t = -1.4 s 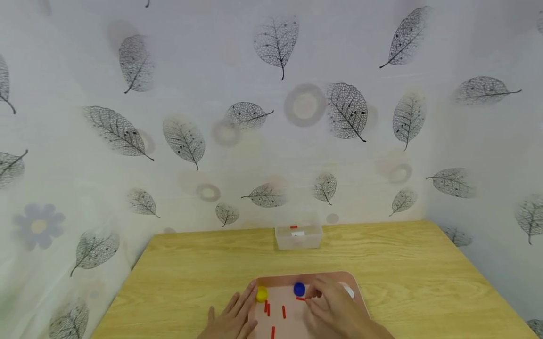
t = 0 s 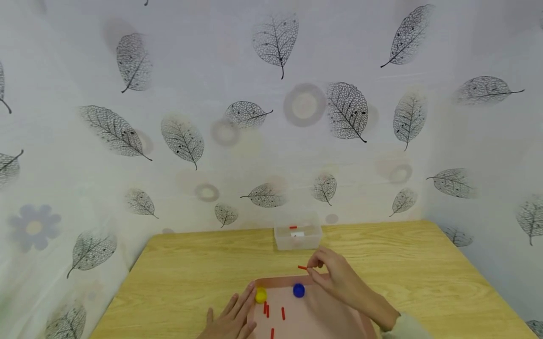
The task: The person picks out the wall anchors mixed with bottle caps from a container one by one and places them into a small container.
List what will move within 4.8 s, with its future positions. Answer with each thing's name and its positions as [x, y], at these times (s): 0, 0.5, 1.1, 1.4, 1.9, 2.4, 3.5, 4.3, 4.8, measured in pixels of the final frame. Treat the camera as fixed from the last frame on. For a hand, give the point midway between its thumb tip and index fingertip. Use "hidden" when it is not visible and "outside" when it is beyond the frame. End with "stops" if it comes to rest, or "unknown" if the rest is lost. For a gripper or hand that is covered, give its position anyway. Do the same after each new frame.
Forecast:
red wall anchor: [303, 267] [303, 257] [302, 249] [303, 243] [306, 236] [304, 231] hidden hidden hidden
right hand: [308, 272] [309, 261] [308, 253] [308, 247] [309, 238] [308, 233] [305, 232] [308, 239] [311, 251]

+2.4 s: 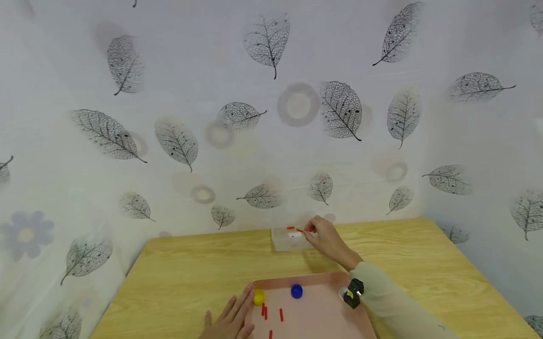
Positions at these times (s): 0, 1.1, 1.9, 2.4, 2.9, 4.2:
right hand: [305, 233] [302, 232] [305, 239] [308, 251] [307, 272] outside

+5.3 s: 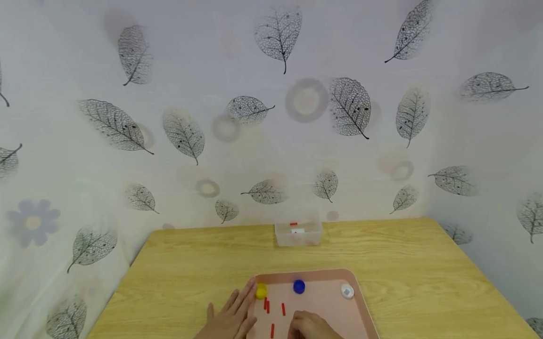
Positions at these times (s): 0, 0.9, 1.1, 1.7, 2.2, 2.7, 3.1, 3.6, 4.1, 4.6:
red wall anchor: hidden [294, 310] [296, 302] [303, 272] [304, 258] [304, 244] [305, 236] [304, 228] stops
right hand: outside [297, 317] [299, 306] [308, 279] [309, 263] [310, 248] [309, 240] [308, 232] [304, 228] [304, 228]

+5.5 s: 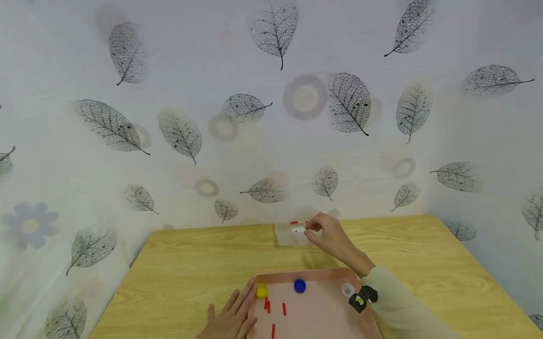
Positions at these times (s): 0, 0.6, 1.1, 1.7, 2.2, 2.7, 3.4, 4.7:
right hand: [306, 233] [309, 245] [312, 265] [298, 286] [288, 300] [290, 306] [284, 315] [292, 313]

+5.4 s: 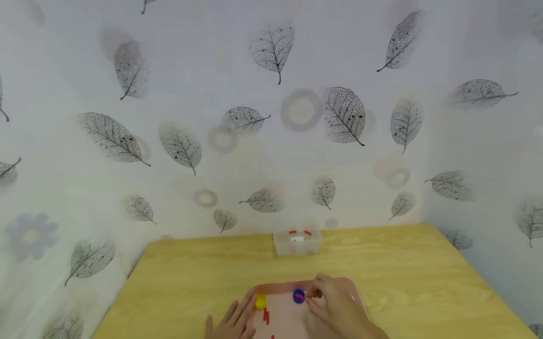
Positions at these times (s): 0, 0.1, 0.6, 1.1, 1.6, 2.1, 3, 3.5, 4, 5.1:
red wall anchor: [300, 297] [303, 293] [308, 278] [309, 262] [309, 247] [307, 236] [301, 229] hidden hidden hidden
right hand: [306, 303] [308, 299] [314, 284] [314, 266] [314, 250] [311, 239] [305, 231] [305, 232] [304, 233] [308, 263]

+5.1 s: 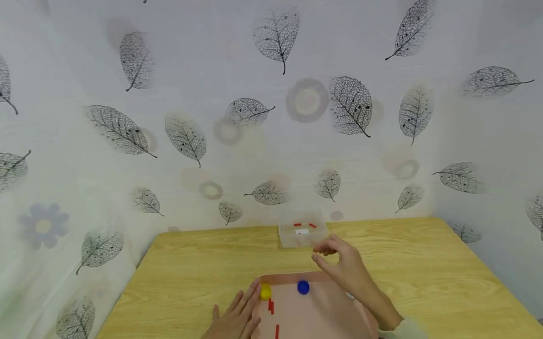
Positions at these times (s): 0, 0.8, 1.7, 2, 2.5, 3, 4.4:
right hand: [312, 256] [296, 289] [278, 323] [277, 330] [275, 335] stops

